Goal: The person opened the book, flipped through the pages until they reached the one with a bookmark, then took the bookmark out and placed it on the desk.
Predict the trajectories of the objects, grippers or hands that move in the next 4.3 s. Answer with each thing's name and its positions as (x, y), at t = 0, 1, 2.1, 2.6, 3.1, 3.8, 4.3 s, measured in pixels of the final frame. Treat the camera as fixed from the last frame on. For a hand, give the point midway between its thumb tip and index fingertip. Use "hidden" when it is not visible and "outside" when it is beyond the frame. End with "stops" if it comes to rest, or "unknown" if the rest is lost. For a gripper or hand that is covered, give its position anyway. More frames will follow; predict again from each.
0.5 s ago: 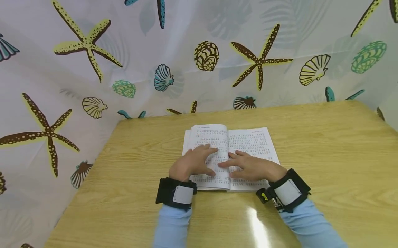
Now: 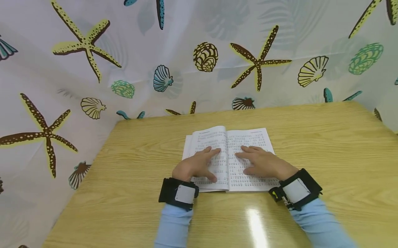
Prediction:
right hand: (238, 162) (266, 152) (266, 150) (239, 154) (224, 172) (230, 167) (260, 155)

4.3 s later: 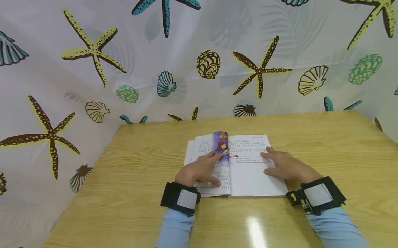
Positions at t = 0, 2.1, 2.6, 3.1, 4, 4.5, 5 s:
left hand: (223, 166) (222, 166) (211, 144) (222, 163) (222, 168) (222, 169) unknown
right hand: (261, 161) (249, 156) (227, 183) (227, 184) (269, 152) (270, 160) (269, 165)

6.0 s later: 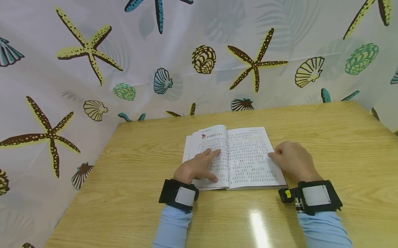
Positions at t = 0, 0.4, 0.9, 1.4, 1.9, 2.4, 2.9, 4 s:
right hand: (272, 157) (269, 158) (269, 156) (266, 153) (245, 141) (221, 172) (225, 165) (268, 151)

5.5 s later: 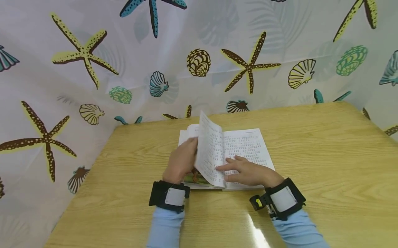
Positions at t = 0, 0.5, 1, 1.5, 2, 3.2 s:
left hand: (205, 145) (215, 162) stops
right hand: (219, 172) (220, 172) (257, 160) (265, 157) (264, 154) (260, 161)

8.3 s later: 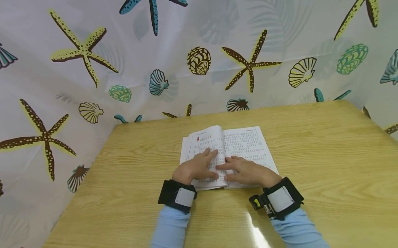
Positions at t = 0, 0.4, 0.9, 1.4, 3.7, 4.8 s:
right hand: (219, 170) (241, 165) (260, 157) (262, 156) (256, 158) (262, 150)

